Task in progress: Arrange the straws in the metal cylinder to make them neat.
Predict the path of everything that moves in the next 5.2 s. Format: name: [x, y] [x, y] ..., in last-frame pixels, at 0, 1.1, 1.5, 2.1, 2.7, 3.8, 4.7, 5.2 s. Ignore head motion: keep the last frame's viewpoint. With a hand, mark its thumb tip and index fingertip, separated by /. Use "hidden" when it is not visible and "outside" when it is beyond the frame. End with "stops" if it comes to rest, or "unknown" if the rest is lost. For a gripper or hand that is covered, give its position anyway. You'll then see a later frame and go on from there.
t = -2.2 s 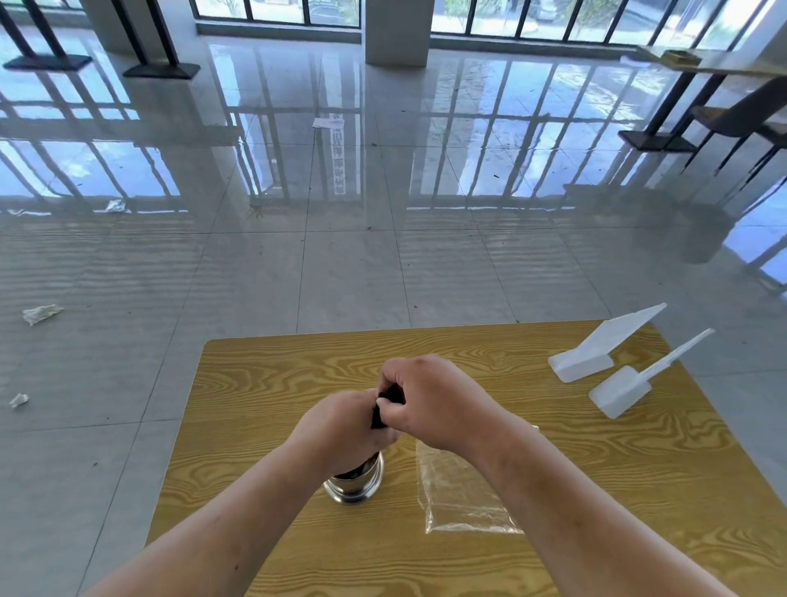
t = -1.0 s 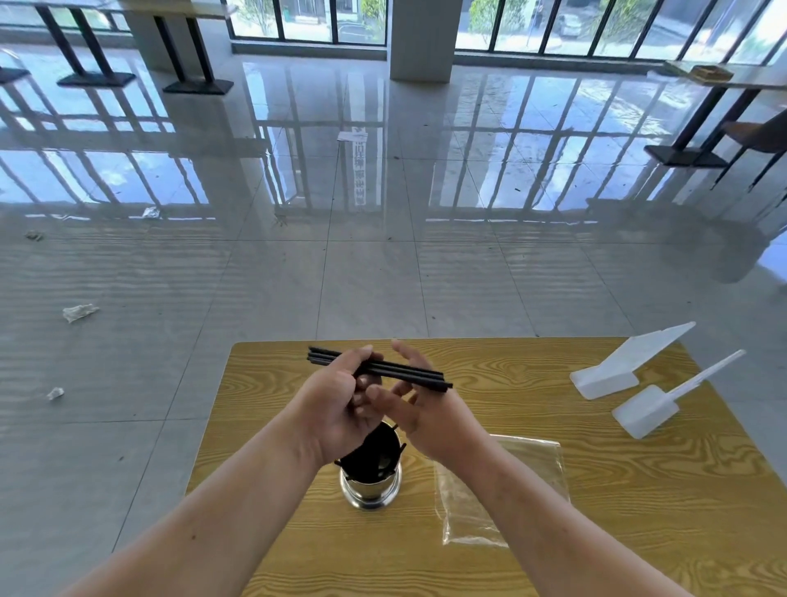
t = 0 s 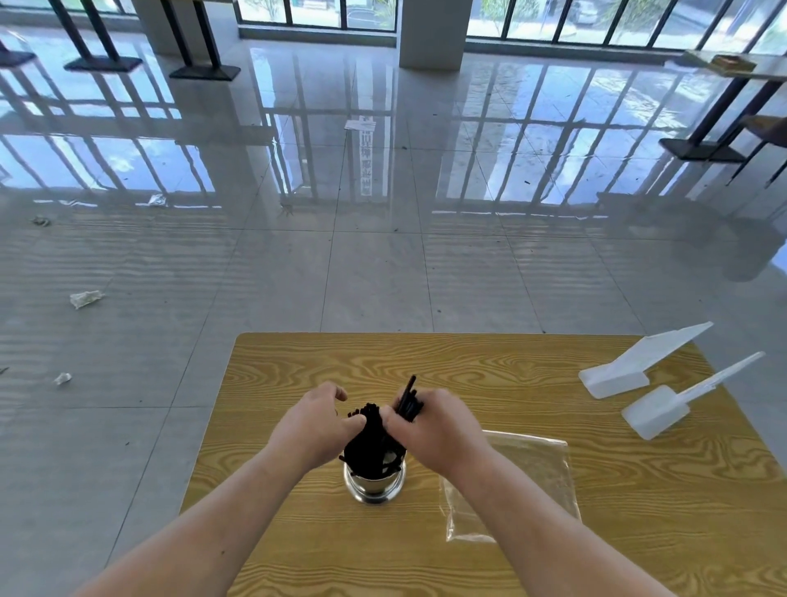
bunch of black straws: hidden [362, 405] [358, 402] [352, 338] [415, 355] hidden hidden hidden
left hand: [363, 414]/[345, 394] [367, 406]/[362, 406] [366, 385]/[358, 385] [332, 320]/[324, 324] [360, 363]/[361, 361] [381, 447]/[368, 456] [381, 457]/[383, 445] [376, 459]/[380, 451]
right hand: [383, 409]/[400, 429] [400, 419]/[401, 423] [398, 418]/[397, 427] [396, 411]/[399, 427] [438, 329]/[415, 345] [394, 420]/[397, 422] [402, 440]/[396, 446] [399, 445]/[393, 452]

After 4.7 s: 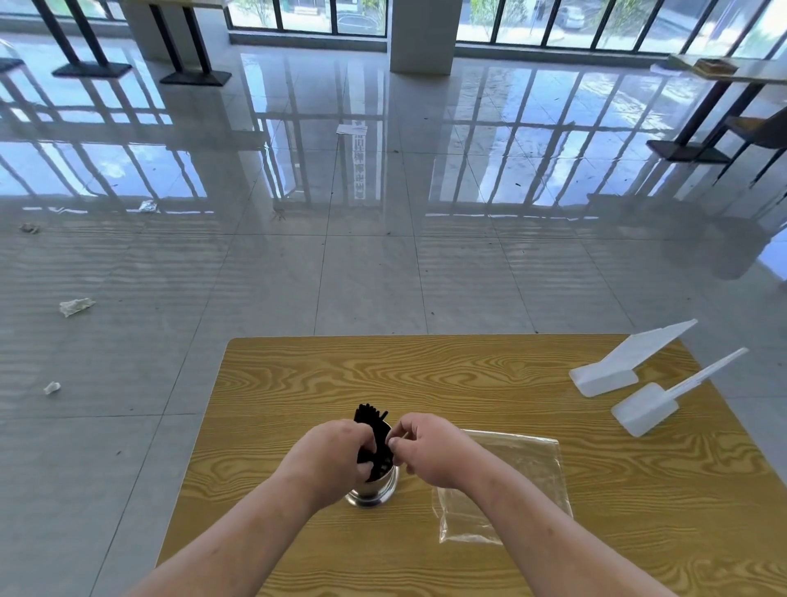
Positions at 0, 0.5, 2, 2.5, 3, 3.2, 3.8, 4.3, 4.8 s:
bunch of black straws: hidden [367, 459] [381, 353] [406, 376] [383, 429] hidden hidden hidden hidden
bunch of black straws: hidden hidden hidden hidden hidden hidden hidden [356, 408] [340, 376]
left hand: [373, 459]/[374, 447] [368, 462]/[372, 453] [350, 340]/[347, 337] [351, 394]/[352, 390] [354, 433]/[344, 405] [365, 437]/[352, 398] [375, 427]/[374, 428] [367, 407]/[358, 411] [342, 353]/[331, 358]
right hand: [393, 442]/[388, 449] [391, 447]/[385, 455] [377, 401]/[374, 400] [419, 347]/[400, 367] [366, 427]/[373, 438] [379, 435]/[383, 435] [403, 451]/[402, 454] [399, 434]/[399, 445] [382, 423]/[381, 437]

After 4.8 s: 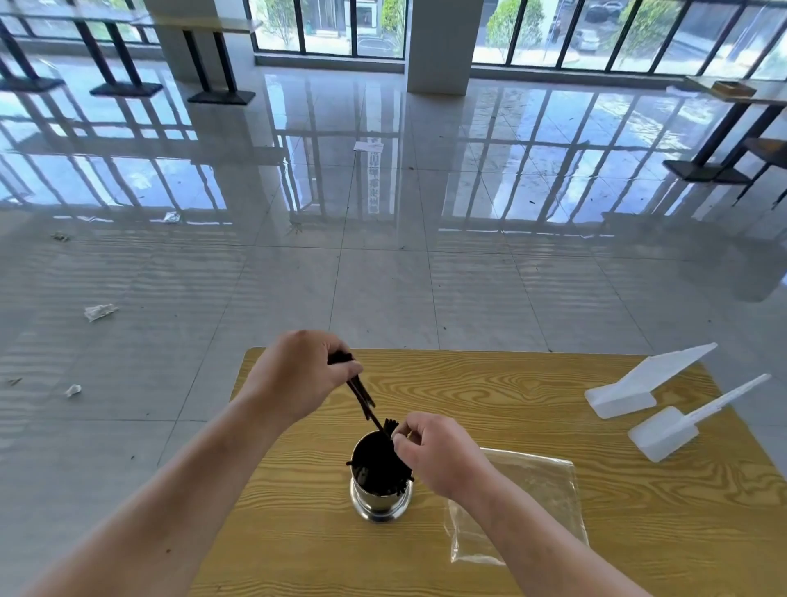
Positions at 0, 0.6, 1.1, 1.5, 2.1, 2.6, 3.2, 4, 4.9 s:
bunch of black straws: [358, 388] [359, 346] [425, 370] [423, 397] hidden hidden hidden hidden hidden
bunch of black straws: hidden hidden hidden hidden hidden hidden [394, 439] [375, 421] [365, 403]
left hand: [360, 365]/[350, 370] [341, 333]/[340, 339] [370, 374]/[369, 375] [375, 416]/[370, 413] [370, 437]/[355, 421] [417, 462]/[387, 401] [398, 445]/[401, 439] [385, 422]/[381, 421] [373, 377]/[367, 374]
right hand: [397, 436]/[396, 450] [380, 400]/[384, 437] [439, 351]/[425, 367] [427, 378]/[424, 394] [393, 420]/[402, 424] [429, 452]/[437, 463] [442, 450]/[446, 464] [408, 442]/[410, 458] [399, 435]/[400, 452]

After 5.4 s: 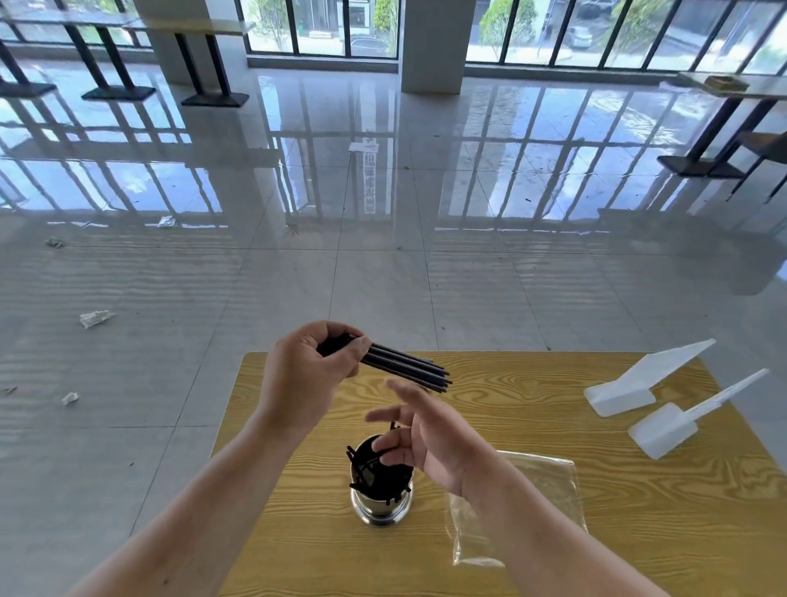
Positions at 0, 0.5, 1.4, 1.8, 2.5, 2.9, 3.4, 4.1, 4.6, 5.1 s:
bunch of black straws: [387, 359] [414, 384] hidden hidden hidden hidden hidden hidden hidden hidden
bunch of black straws: hidden hidden hidden hidden hidden hidden hidden hidden [381, 461] [364, 443]
left hand: [368, 338]/[361, 337] [363, 390]/[365, 388] [369, 434]/[359, 421] [403, 485]/[385, 413] [405, 523]/[423, 454] [407, 469]/[408, 465] [399, 458]/[402, 455] [394, 475]/[392, 481] [384, 448]/[385, 453] [363, 416]/[367, 422]
right hand: [386, 382]/[380, 387] [428, 359]/[411, 372] [383, 423]/[386, 418] [419, 444]/[418, 447] [436, 455]/[430, 468] [437, 457]/[431, 466] [427, 454]/[422, 464] [433, 470]/[427, 479] [426, 460]/[421, 470] [414, 447]/[409, 458]

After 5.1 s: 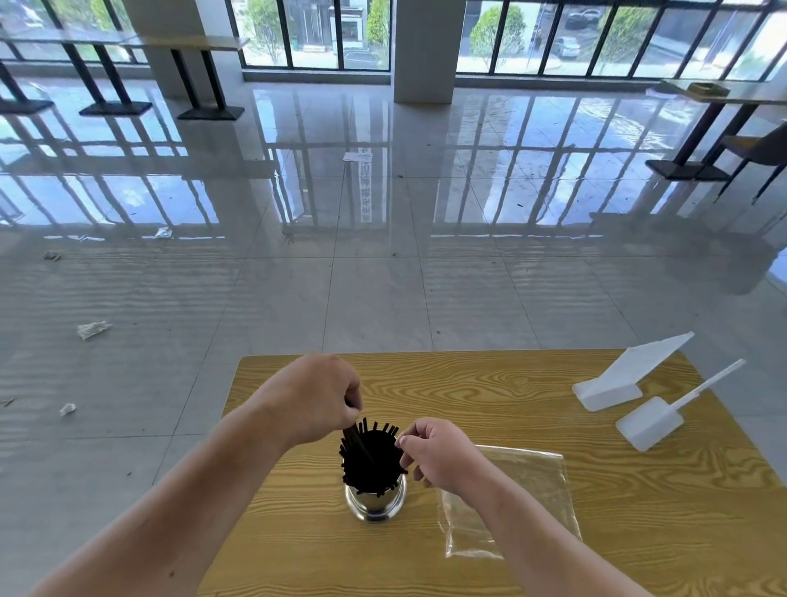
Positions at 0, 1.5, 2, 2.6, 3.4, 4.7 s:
bunch of black straws: [354, 433] [412, 402] [392, 430] hidden hidden hidden
bunch of black straws: hidden hidden hidden hidden [370, 451] [373, 339]
left hand: [353, 408]/[356, 414] [350, 425]/[347, 421] [359, 442]/[349, 428] [366, 483]/[374, 443] [376, 450]/[374, 446] [345, 334]/[340, 338]
right hand: [404, 441]/[399, 451] [413, 359]/[400, 395] [369, 420]/[379, 425] [396, 443]/[397, 442] [404, 439]/[404, 445] [385, 411]/[388, 422]

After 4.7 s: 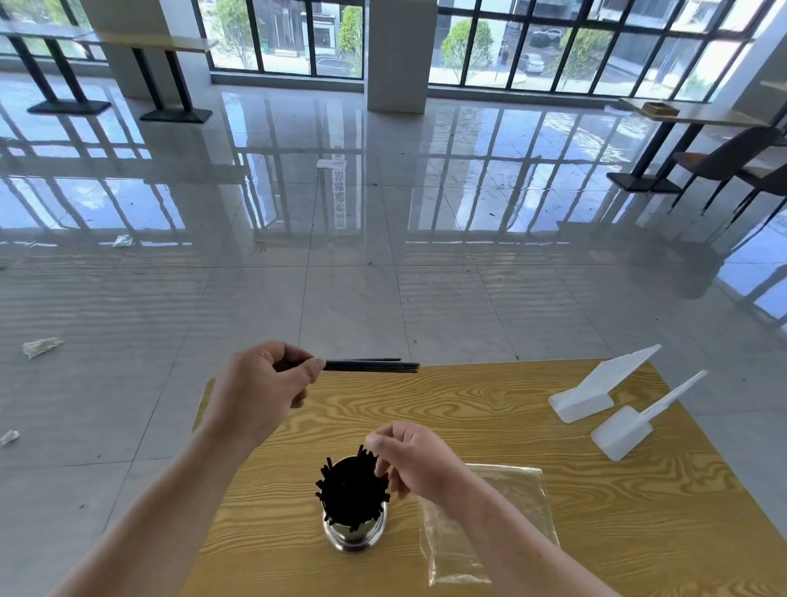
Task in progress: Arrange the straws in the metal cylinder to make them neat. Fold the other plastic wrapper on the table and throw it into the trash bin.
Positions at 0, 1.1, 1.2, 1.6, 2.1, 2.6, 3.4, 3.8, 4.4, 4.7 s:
clear plastic wrapper: [488, 522] [488, 522] [488, 522] [488, 522] [488, 522] [488, 522] [488, 522] [490, 513] [522, 502] [543, 472]
left hand: [321, 361]/[316, 365] [344, 448]/[334, 437] [346, 449]/[338, 438] [383, 443]/[372, 418] [452, 459]/[442, 427] [486, 504]/[475, 459] [485, 549]/[469, 488] [488, 528]/[477, 518] [522, 489]/[512, 493] [542, 493]/[536, 498]
right hand: [364, 440]/[367, 450] [348, 448]/[355, 449] [356, 445]/[363, 445] [404, 441]/[410, 436] [476, 463]/[479, 444] [512, 493]/[519, 470] [526, 552]/[533, 506] [533, 558]/[536, 511] [542, 481]/[550, 472] [551, 449]/[546, 451]

